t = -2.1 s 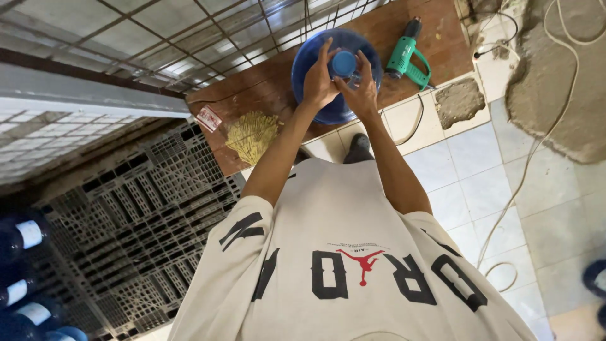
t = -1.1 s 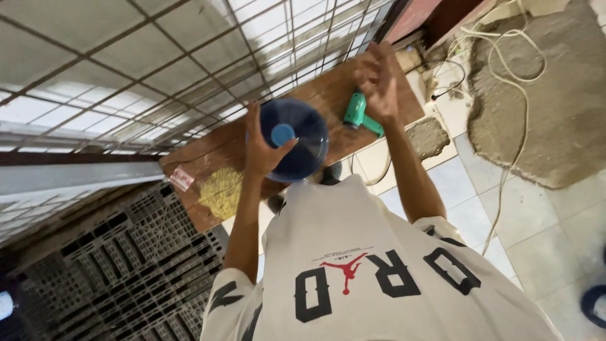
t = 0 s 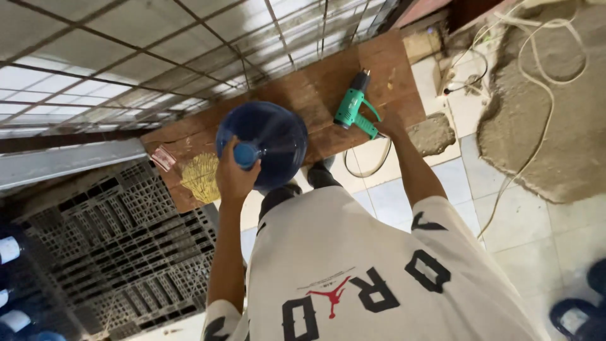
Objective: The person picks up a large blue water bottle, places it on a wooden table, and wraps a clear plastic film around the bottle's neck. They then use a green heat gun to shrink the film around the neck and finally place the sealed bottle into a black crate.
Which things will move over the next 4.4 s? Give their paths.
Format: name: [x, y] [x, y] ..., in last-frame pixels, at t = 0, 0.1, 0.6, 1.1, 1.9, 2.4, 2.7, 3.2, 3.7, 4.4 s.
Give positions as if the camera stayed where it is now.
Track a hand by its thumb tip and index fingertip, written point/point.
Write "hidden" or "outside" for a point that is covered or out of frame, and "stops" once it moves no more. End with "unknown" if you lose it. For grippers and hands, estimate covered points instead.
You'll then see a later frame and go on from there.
large blue water bottle: [263, 145] [265, 141] [268, 122] [258, 131] [252, 156] [256, 155] [256, 151] [255, 153] [260, 147] [258, 146]
green heat gun: [352, 104] [352, 104] [352, 107] [359, 105] [335, 183] [324, 201] [319, 203] [302, 216] [308, 209] [295, 223]
left hand: [259, 162]/[234, 136] [258, 164]/[233, 139] [256, 163]/[238, 142] [258, 164]/[227, 134] [263, 171]/[242, 142] [268, 174]/[243, 144] [267, 173]/[245, 142] [259, 180]/[248, 150] [262, 172]/[250, 144] [253, 174]/[239, 155]
right hand: [368, 125]/[378, 108] [367, 131]/[373, 113] [350, 128]/[363, 114] [354, 124]/[362, 121] [335, 203]/[339, 196] [323, 219]/[324, 217] [317, 222]/[317, 222] [295, 233]/[293, 233] [307, 227]/[303, 225] [298, 240]/[292, 241]

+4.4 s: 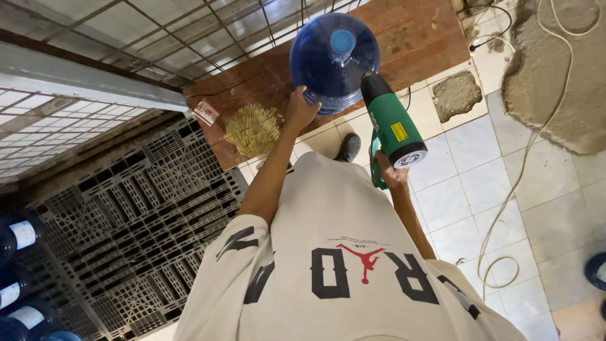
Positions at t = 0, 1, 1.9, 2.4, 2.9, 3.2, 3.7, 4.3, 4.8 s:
green heat gun: [391, 121] [378, 120] [395, 119] [405, 110] [410, 95] [419, 85] [408, 83] [404, 91] [397, 81]
left hand: [320, 104]/[304, 85] [312, 116]/[298, 103] [283, 147]/[275, 145] [283, 147]/[275, 141] [285, 150]/[272, 141] [286, 153]/[269, 146] [289, 152]/[271, 146] [285, 152]/[268, 147] [276, 154]/[260, 148]
right hand: [381, 155]/[377, 153] [372, 150]/[371, 148] [381, 149]/[384, 145] [395, 143]/[393, 134] [403, 130]/[399, 122] [413, 118]/[408, 112] [410, 118]/[403, 109] [402, 130]/[398, 123] [384, 123]/[385, 128]

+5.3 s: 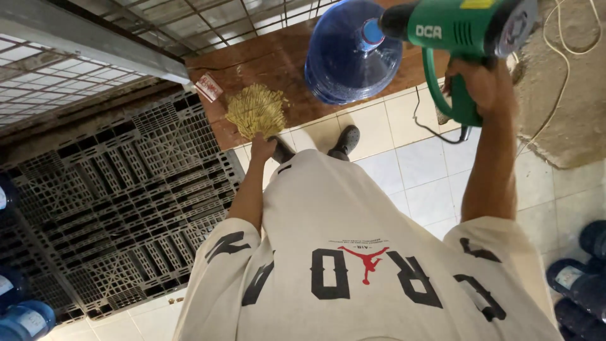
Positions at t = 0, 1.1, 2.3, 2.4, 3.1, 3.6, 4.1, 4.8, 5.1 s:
green heat gun: [450, 28] [464, 70] [370, 120] [357, 115] [335, 99] [419, 100] [459, 17] [462, 3] outside
left hand: [277, 137]/[263, 130] [327, 77]/[314, 55] [265, 149]/[244, 149] [258, 151]/[236, 149] [228, 143]/[216, 132] [251, 128]/[229, 116] [281, 131]/[263, 124] [289, 151]/[268, 147] [288, 155]/[267, 152]
right hand: [457, 68]/[453, 65] [456, 109]/[451, 106] [365, 149]/[375, 136] [352, 148]/[365, 132] [320, 133]/[343, 118] [407, 133]/[406, 129] [469, 52]/[462, 45] [478, 29]/[466, 26] [464, 14]/[455, 14]

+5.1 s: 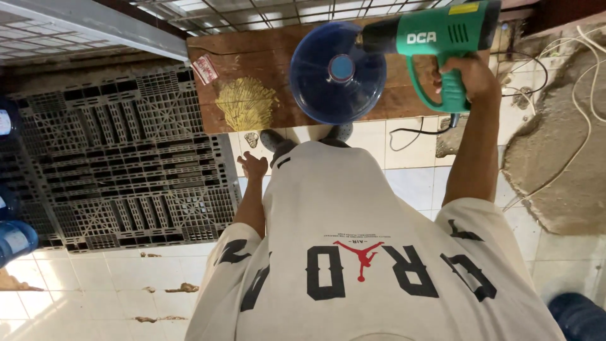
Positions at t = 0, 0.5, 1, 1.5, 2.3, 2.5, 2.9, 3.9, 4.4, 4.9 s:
green heat gun: [436, 33] [427, 108] [369, 145] [357, 144] [320, 155] [349, 161] [363, 159] [413, 92] [379, 69] [431, 95]
left hand: [263, 156]/[245, 148] [254, 138]/[236, 127] [247, 140]/[231, 126] [234, 149]/[217, 136] [244, 130]/[228, 113] [268, 100]/[256, 79] [320, 97]/[326, 41] [318, 97]/[299, 106] [317, 99]/[305, 104] [316, 97]/[280, 88]
right hand: [446, 69]/[439, 65] [415, 145]/[413, 143] [361, 179]/[368, 174] [348, 175]/[364, 167] [319, 179]/[331, 174] [336, 184]/[344, 179] [350, 185]/[362, 182] [399, 136]/[404, 120] [381, 105]/[398, 63] [421, 129]/[425, 114]

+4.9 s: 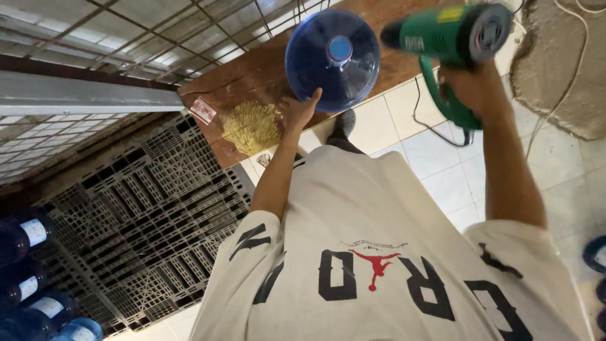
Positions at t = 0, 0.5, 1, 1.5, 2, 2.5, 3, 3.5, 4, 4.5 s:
green heat gun: [443, 36] [420, 98] [376, 123] [448, 24] [470, 4] [463, 68] [456, 77] [457, 65] [431, 63] [412, 29]
left hand: [320, 91]/[282, 98] [310, 103]/[271, 99] [275, 114]/[248, 110] [290, 94]/[274, 84] [279, 109]/[261, 101] [278, 139]/[256, 134] [275, 155]/[253, 154] [277, 159]/[254, 158] [306, 121]/[282, 105] [353, 66]/[336, 44]
right hand: [445, 72]/[443, 57] [412, 139]/[411, 138] [383, 153]/[386, 143] [451, 62]/[445, 59] [463, 40]/[467, 29] [450, 94]/[448, 88] [438, 101]/[441, 92] [441, 92]/[443, 89] [419, 86]/[433, 73] [409, 61]/[419, 40]

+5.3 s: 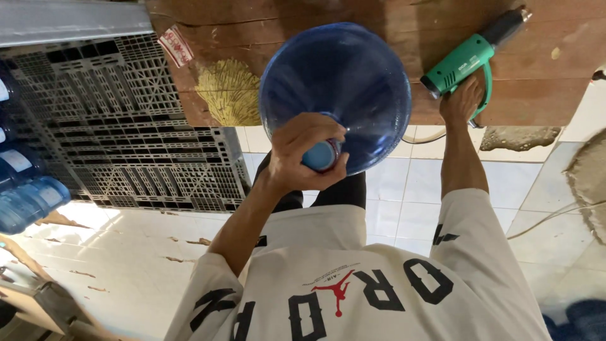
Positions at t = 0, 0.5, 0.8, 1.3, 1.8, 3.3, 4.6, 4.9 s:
large blue water bottle: [334, 99] [331, 103] [333, 103] [335, 102] [300, 106] [224, 193] [51, 248] [17, 242]
left hand: [343, 153]/[340, 133] [346, 154]/[330, 110] [350, 148]/[315, 112] [343, 139]/[321, 115] [237, 156]/[215, 126] [170, 266]/[156, 260] outside outside
right hand: [449, 89]/[476, 68] [445, 100]/[490, 92] [413, 126]/[439, 120] [389, 72]/[377, 71] [395, 78]/[380, 71] [214, 107]/[228, 117] [29, 182]/[52, 187] outside/[23, 183]

